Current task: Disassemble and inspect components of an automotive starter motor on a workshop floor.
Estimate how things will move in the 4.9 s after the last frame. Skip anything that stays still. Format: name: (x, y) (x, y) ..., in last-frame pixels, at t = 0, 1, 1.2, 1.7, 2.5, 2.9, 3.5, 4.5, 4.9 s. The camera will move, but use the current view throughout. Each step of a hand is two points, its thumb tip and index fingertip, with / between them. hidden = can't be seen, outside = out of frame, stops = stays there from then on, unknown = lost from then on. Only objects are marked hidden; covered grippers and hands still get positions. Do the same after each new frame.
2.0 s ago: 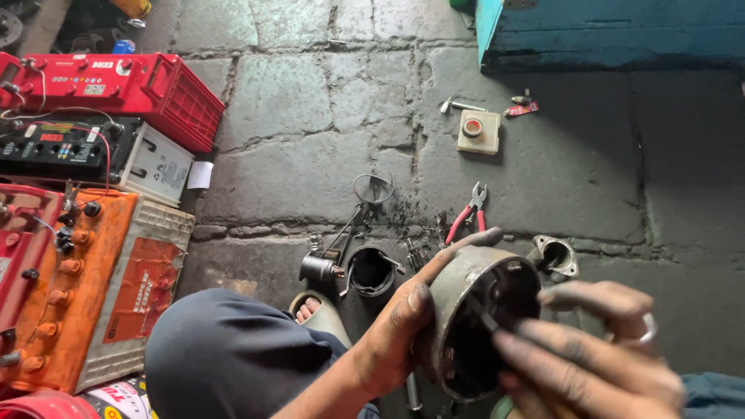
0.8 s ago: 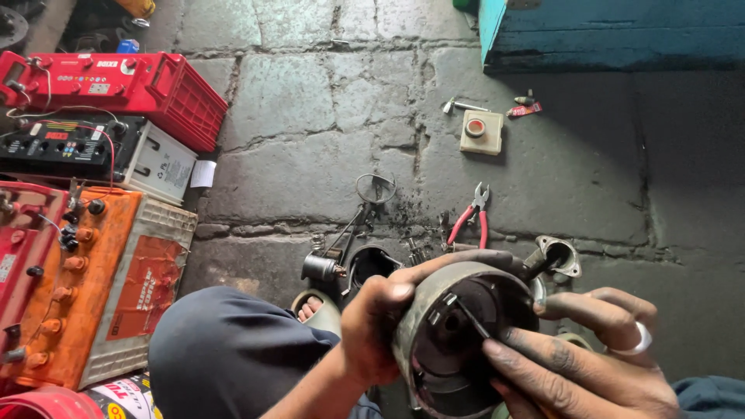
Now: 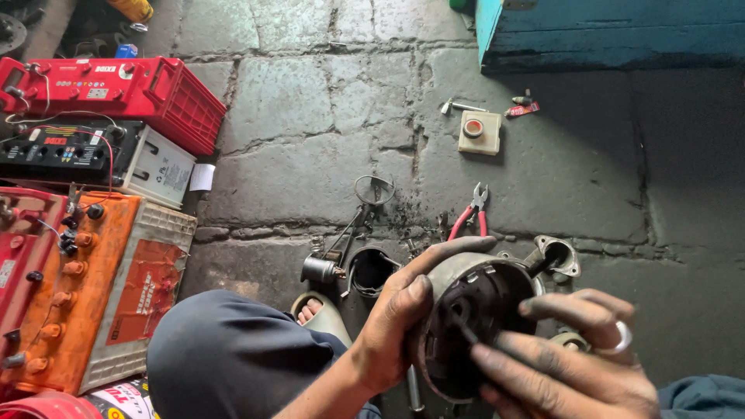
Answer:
round metal starter motor end cover: (477, 328) (465, 318) (465, 313) (473, 318) (467, 310) (473, 314) stops
green-handled flat screwdriver: (495, 367) (546, 388) (549, 390) (512, 387) (535, 386) (496, 364) (534, 385) (501, 371) (548, 389)
left hand: (415, 282)/(483, 242) (393, 274)/(448, 272) (387, 271)/(448, 275) (418, 265)/(484, 251) (397, 250)/(468, 255) (402, 254)/(466, 260) (411, 262)/(475, 258) (415, 262)/(475, 268) (418, 264)/(476, 270)
right hand: (481, 380)/(485, 350) (497, 357)/(499, 321) (500, 350)/(504, 317) (482, 374)/(484, 343) (489, 361)/(494, 331) (481, 366)/(486, 337) (492, 360)/(497, 331) (488, 366)/(491, 332) (492, 357)/(494, 325)

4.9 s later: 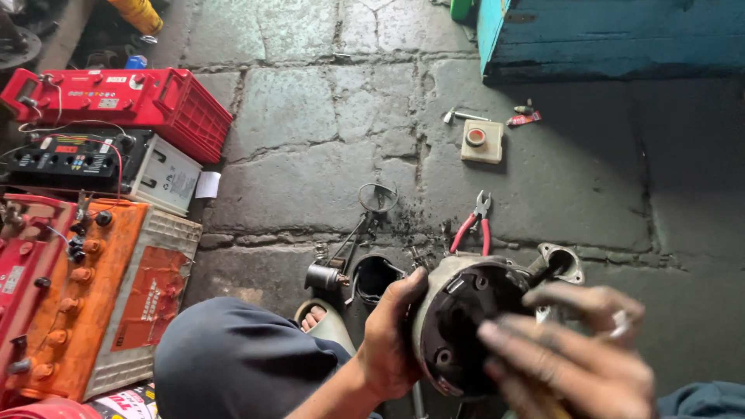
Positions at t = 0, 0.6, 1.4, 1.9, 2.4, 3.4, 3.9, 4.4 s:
green-handled flat screwdriver: (542, 396) (560, 393) (515, 390) (481, 372) (559, 390) (522, 372) (489, 365) (491, 369)
left hand: (414, 272)/(471, 278) (417, 272)/(469, 256) (415, 265)/(489, 262) (414, 266)/(472, 260) (413, 269)/(485, 259) (411, 264)/(488, 270) (407, 272)/(486, 255) (411, 269)/(482, 260)
right hand: (488, 364)/(488, 333) (501, 363)/(501, 328) (487, 386)/(486, 351) (480, 391)/(481, 353) (500, 363)/(501, 323) (497, 374)/(500, 337) (486, 382)/(486, 348) (490, 387)/(486, 354)

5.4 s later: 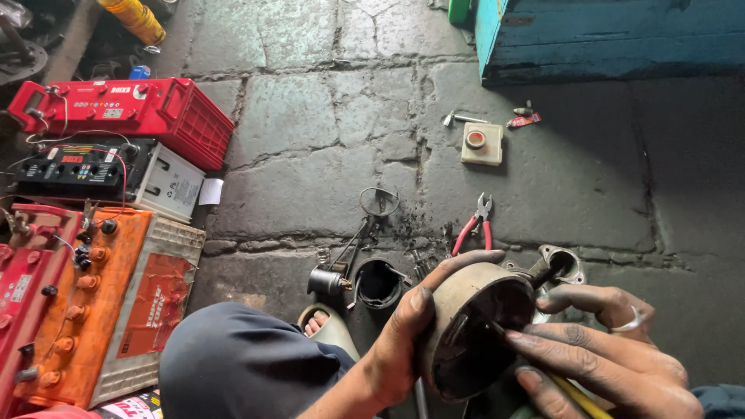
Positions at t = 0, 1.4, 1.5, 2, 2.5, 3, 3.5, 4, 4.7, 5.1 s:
round metal starter motor end cover: (477, 332) (464, 315) (463, 318) (469, 326) (460, 306) (439, 294) stops
green-handled flat screwdriver: (573, 391) (550, 408) (564, 404) (556, 403) (561, 376) (551, 360) (532, 389) (523, 384) (522, 371) (528, 382)
left hand: (414, 289)/(496, 256) (402, 266)/(463, 258) (402, 265)/(464, 252) (410, 305)/(482, 251) (418, 287)/(467, 238) (401, 263)/(441, 221) stops
right hand: (517, 361)/(515, 330) (500, 381)/(494, 350) (508, 378)/(501, 340) (504, 383)/(503, 352) (550, 416)/(517, 374) (553, 337)/(538, 305) (514, 356)/(501, 316) (513, 365)/(499, 324) (521, 374)/(502, 314) (522, 346)/(495, 329)

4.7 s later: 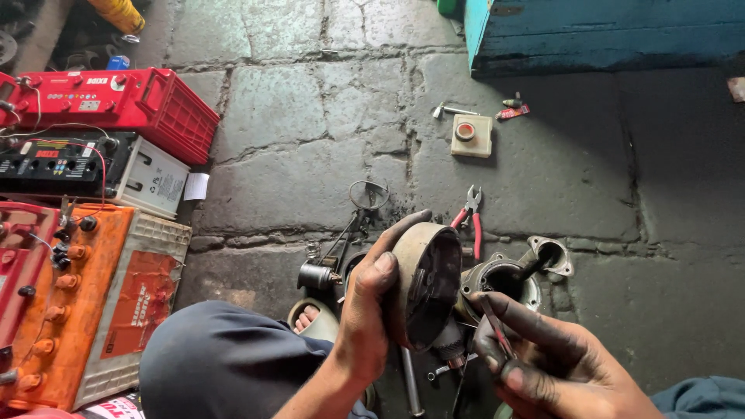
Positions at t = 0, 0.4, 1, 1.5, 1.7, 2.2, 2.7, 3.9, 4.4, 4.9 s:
round metal starter motor end cover: (424, 286) (427, 284) (423, 286) (426, 287) (424, 289) (424, 289) (434, 289) (440, 290) (454, 254) (420, 262)
green-handled flat screwdriver: (512, 363) (518, 374) (569, 355) (653, 324) (625, 340) (728, 360) (641, 373) (578, 396) hidden hidden
left hand: (386, 258)/(424, 217) (388, 256)/(428, 215) (384, 256)/(421, 218) (389, 253)/(421, 215) (388, 252)/(423, 216) (390, 251)/(423, 217) (403, 252)/(437, 220) (410, 252)/(442, 222) (404, 284)/(423, 255) (378, 249)/(412, 212)
right hand: (511, 366)/(493, 307) (512, 339)/(486, 322) (528, 333)/(524, 354) (594, 275)/(584, 268) (584, 282)/(566, 283) (596, 316)/(608, 262) (537, 375)/(556, 294) (507, 393)/(509, 392) unknown

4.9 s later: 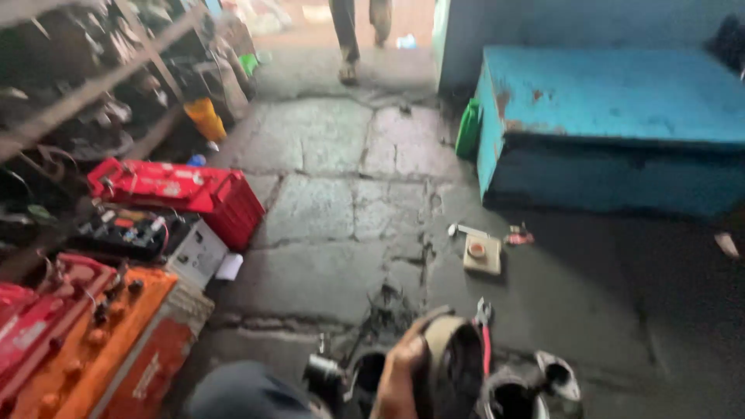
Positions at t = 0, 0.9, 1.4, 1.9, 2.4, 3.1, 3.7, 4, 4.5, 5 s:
round metal starter motor end cover: (452, 363) (418, 353) (440, 371) (470, 400) (558, 370) outside (477, 400) stops
left hand: (416, 344)/(445, 316) (389, 323)/(424, 308) (393, 328)/(435, 328) (438, 347)/(468, 356) (445, 330)/(439, 336) (429, 353)/(494, 377) (437, 359)/(474, 336) (446, 367)/(473, 338) (451, 381)/(470, 336) (440, 382)/(462, 335)

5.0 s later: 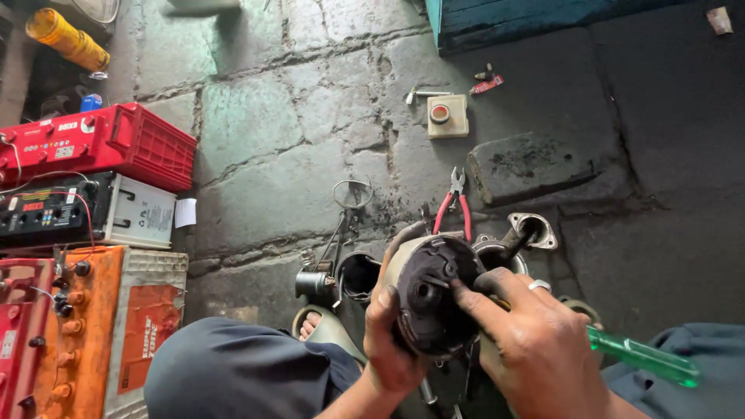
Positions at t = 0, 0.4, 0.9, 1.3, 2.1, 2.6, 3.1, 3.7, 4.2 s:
round metal starter motor end cover: (436, 296) (433, 295) (438, 299) (439, 300) (446, 311) (443, 306) (391, 276) stops
green-handled flat screwdriver: (570, 329) (596, 335) (593, 326) (586, 328) (583, 314) (604, 317) (644, 290) (556, 294) (556, 290)
left hand: (384, 292)/(416, 226) (370, 288)/(413, 224) (385, 299)/(418, 227) (385, 298)/(418, 229) (389, 261)/(447, 243) (378, 253)/(440, 250) (334, 253)/(380, 231) (329, 249)/(369, 229) (333, 246)/(376, 225)
right hand: (486, 332)/(458, 285) (510, 341)/(474, 288) (498, 338)/(471, 291) (498, 333)/(471, 292) (499, 336)/(470, 300) (528, 337)/(489, 288) (548, 267)/(536, 230) (503, 267)/(493, 252) (512, 270)/(494, 255)

